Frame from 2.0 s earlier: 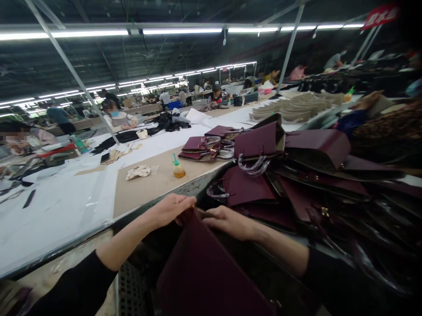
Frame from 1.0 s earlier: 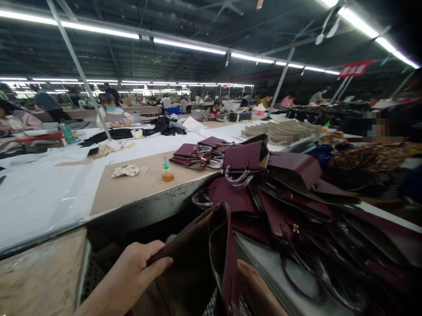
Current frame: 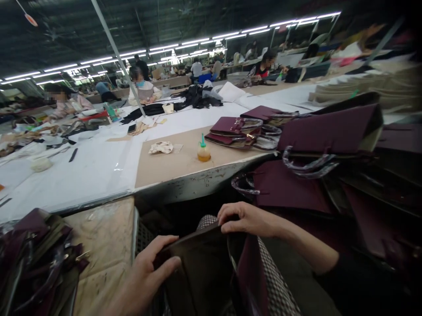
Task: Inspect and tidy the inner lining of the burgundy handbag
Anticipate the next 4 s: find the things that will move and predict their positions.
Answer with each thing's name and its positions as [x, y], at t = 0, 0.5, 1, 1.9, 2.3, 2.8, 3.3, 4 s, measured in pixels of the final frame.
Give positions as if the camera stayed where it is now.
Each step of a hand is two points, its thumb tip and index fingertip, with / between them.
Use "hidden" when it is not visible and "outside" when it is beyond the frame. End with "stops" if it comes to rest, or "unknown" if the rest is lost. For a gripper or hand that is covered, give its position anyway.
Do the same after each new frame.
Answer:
burgundy handbag with olive-brown lining: [214, 274] [212, 267] [211, 269] [218, 273] [215, 273] [221, 282] [218, 281] [239, 257]
left hand: [180, 256]/[181, 240] [178, 245]/[177, 240] [177, 245]/[180, 252] [184, 252]/[177, 269] [199, 241]/[196, 252] [204, 245]/[192, 258] [211, 250]/[219, 238] [224, 235]/[220, 237]
right hand: [222, 230]/[222, 229] [222, 232]/[230, 232] [221, 230]/[229, 231] [222, 228]/[225, 231] [227, 228]/[231, 232] [230, 234]/[235, 239] [225, 232]/[229, 237] [251, 224]/[255, 227]

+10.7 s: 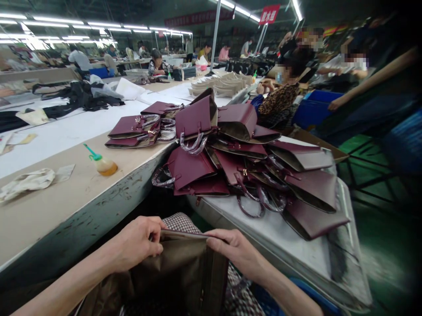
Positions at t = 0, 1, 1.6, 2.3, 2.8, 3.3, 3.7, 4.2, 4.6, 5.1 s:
burgundy handbag with olive-brown lining: [165, 279] [169, 283] [169, 279] [171, 280] [159, 290] [141, 295] [138, 302] [135, 306] [142, 301] [142, 305]
left hand: [161, 249]/[152, 251] [166, 263]/[157, 273] [163, 239]/[155, 244] [164, 236]/[158, 242] [161, 241]/[157, 246] [149, 256]/[143, 256] [138, 256]/[123, 265] [136, 253]/[130, 257] [141, 250]/[148, 256] [142, 255]/[148, 252]
right hand: [208, 241]/[198, 238] [210, 240]/[201, 237] [210, 241]/[201, 236] [210, 240]/[202, 239] [177, 241]/[179, 242] [166, 244]/[165, 248] [165, 246]/[166, 251] [163, 251]/[165, 257] [166, 247]/[166, 252] [148, 256]/[151, 249]

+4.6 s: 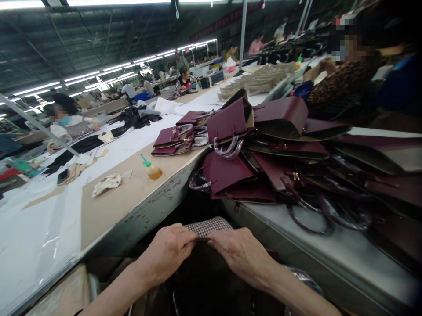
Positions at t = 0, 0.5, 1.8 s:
burgundy handbag with olive-brown lining: [198, 284] [199, 288] [223, 283]
right hand: [213, 243]/[213, 249] [198, 248]/[200, 243] [208, 238]/[205, 238]

